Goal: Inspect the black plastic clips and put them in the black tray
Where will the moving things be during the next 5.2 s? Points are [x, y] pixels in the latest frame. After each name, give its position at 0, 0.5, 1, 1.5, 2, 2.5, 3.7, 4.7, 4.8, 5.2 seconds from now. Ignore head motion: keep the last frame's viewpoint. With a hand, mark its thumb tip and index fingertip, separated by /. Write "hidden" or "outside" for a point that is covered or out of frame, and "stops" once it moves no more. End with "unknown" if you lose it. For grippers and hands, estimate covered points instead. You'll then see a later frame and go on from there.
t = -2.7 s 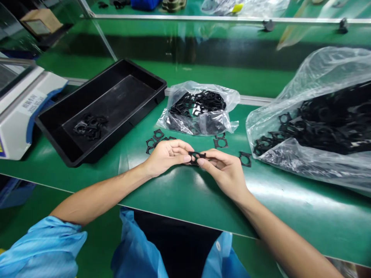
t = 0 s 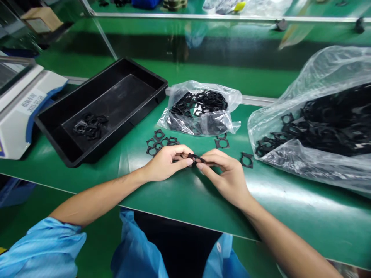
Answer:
black plastic clip: [195, 160] [197, 160] [196, 168] [197, 167] [197, 165] [196, 163] [195, 155] [196, 164] stops
left hand: [196, 161]/[194, 161] [197, 160]/[189, 162] [196, 169]/[193, 169] [197, 167]/[191, 165] [197, 168]/[194, 164] [198, 162]/[193, 160] [198, 159]/[189, 153] [191, 161]/[193, 162] [191, 161]/[193, 163] [195, 159]/[194, 157]
right hand: [197, 162]/[196, 164] [199, 162]/[197, 167] [202, 172]/[199, 174] [203, 172]/[198, 175] [197, 163]/[198, 173] [196, 163]/[198, 174] [198, 164]/[191, 161] [195, 168]/[192, 169] stops

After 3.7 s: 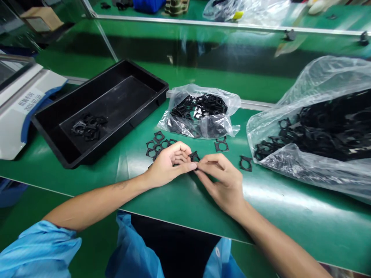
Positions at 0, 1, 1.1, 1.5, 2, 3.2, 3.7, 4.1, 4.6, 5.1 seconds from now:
black plastic clip: [195, 158] [196, 167] [196, 167] [196, 165] [197, 164] [198, 163] [191, 161] [78, 112] hidden hidden
black plastic clip: [221, 146] [221, 146] [221, 146] [221, 146] [221, 146] [221, 146] [223, 145] [204, 154] [201, 160] [204, 158]
left hand: [198, 163]/[189, 156] [191, 164]/[193, 165] [191, 164]/[193, 166] [195, 163]/[194, 160] [194, 168]/[198, 164] [193, 162]/[191, 161] [188, 159]/[192, 159] [80, 113]/[87, 107] [161, 149]/[162, 146] [179, 148]/[182, 142]
right hand: [198, 168]/[192, 164] [196, 172]/[193, 172] [196, 172]/[192, 172] [195, 170]/[192, 172] [202, 161]/[200, 159] [198, 165]/[201, 164] [221, 151]/[221, 151] [205, 157]/[208, 160] [195, 168]/[197, 154] [206, 162]/[206, 147]

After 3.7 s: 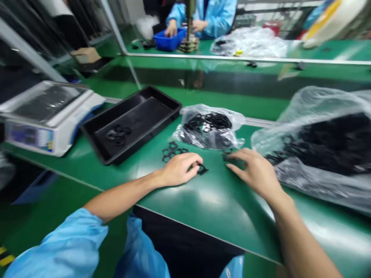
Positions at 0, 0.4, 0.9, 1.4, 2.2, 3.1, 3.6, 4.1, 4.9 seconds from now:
black plastic clip: [201, 168] [115, 124] hidden hidden hidden hidden hidden hidden hidden
black plastic clip: [228, 156] [211, 164] [209, 169] [213, 166] [214, 166] [212, 167] stops
black plastic ring clip: hidden [184, 157] [184, 157] [189, 157] [208, 166] [210, 167] [205, 169] hidden hidden
left hand: [198, 166]/[201, 166] [117, 125]/[122, 121] [175, 156]/[176, 154] [190, 156]/[193, 152] [207, 171]/[213, 164] [206, 169]/[212, 163] [206, 170]/[213, 164] [205, 165]/[203, 163] [205, 165]/[202, 165]
right hand: [227, 161]/[227, 161] [213, 165]/[215, 169] [204, 173]/[206, 162] [214, 168]/[213, 156] [213, 165]/[215, 164] [213, 167]/[215, 168] stops

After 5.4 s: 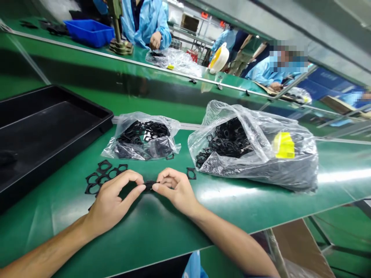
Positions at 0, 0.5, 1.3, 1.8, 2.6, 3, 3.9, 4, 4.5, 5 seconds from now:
black plastic clip: [150, 185] [148, 177] [150, 180] [150, 180] [151, 181] [149, 181] [148, 178] [148, 178] [145, 182] [143, 190]
left hand: [140, 183]/[141, 184] [139, 178]/[143, 178] [144, 182]/[145, 184] [147, 189]/[147, 184] [145, 189]/[147, 189] [142, 183]/[141, 182] [145, 179]/[140, 176] [145, 179]/[141, 176] [139, 168]/[141, 177] [147, 181]/[145, 186]
right hand: [148, 187]/[158, 183] [148, 182]/[154, 170] [155, 177]/[149, 179] [156, 175]/[149, 176] [156, 175]/[149, 178] [153, 178]/[152, 179] [150, 177]/[153, 173] [150, 177]/[153, 173] [147, 180]/[150, 179] [143, 187]/[148, 186]

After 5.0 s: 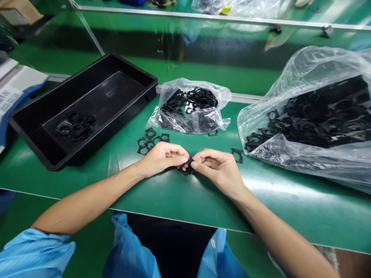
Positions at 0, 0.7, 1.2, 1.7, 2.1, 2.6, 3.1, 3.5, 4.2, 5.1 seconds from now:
black plastic clip: [187, 166] [195, 154] [192, 155] [193, 159] [193, 161] [191, 159] [193, 153] [193, 152] [193, 153] [192, 157]
left hand: [193, 158]/[189, 162] [192, 157]/[189, 152] [189, 151]/[186, 151] [188, 155]/[187, 158] [189, 157]/[188, 158] [189, 156]/[185, 155] [190, 154]/[186, 154] [190, 153]/[186, 151] [188, 151]/[189, 149] [192, 156]/[187, 156]
right hand: [190, 163]/[192, 163] [198, 151]/[203, 152] [192, 157]/[195, 155] [194, 160]/[195, 159] [196, 159]/[197, 160] [193, 160]/[194, 160] [195, 155]/[194, 153] [199, 153]/[195, 150] [198, 155]/[195, 153] [192, 159]/[196, 156]

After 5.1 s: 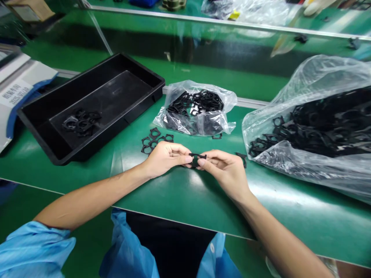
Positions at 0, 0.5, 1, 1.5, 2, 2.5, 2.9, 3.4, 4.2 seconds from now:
black plastic clip: [197, 160] [198, 159] [197, 163] [196, 164] [197, 173] [196, 160] stops
left hand: [197, 158]/[191, 158] [196, 157]/[193, 156] [197, 163]/[193, 162] [194, 163]/[190, 161] [195, 167]/[196, 161] [194, 161]/[191, 159] [195, 157]/[190, 153] stops
right hand: [197, 162]/[200, 158] [199, 161]/[200, 158] [198, 162]/[201, 161] [199, 161]/[198, 164] [196, 167]/[202, 165] [197, 162]/[197, 164] [197, 159]/[196, 160] [198, 158]/[197, 163] [200, 157]/[198, 166]

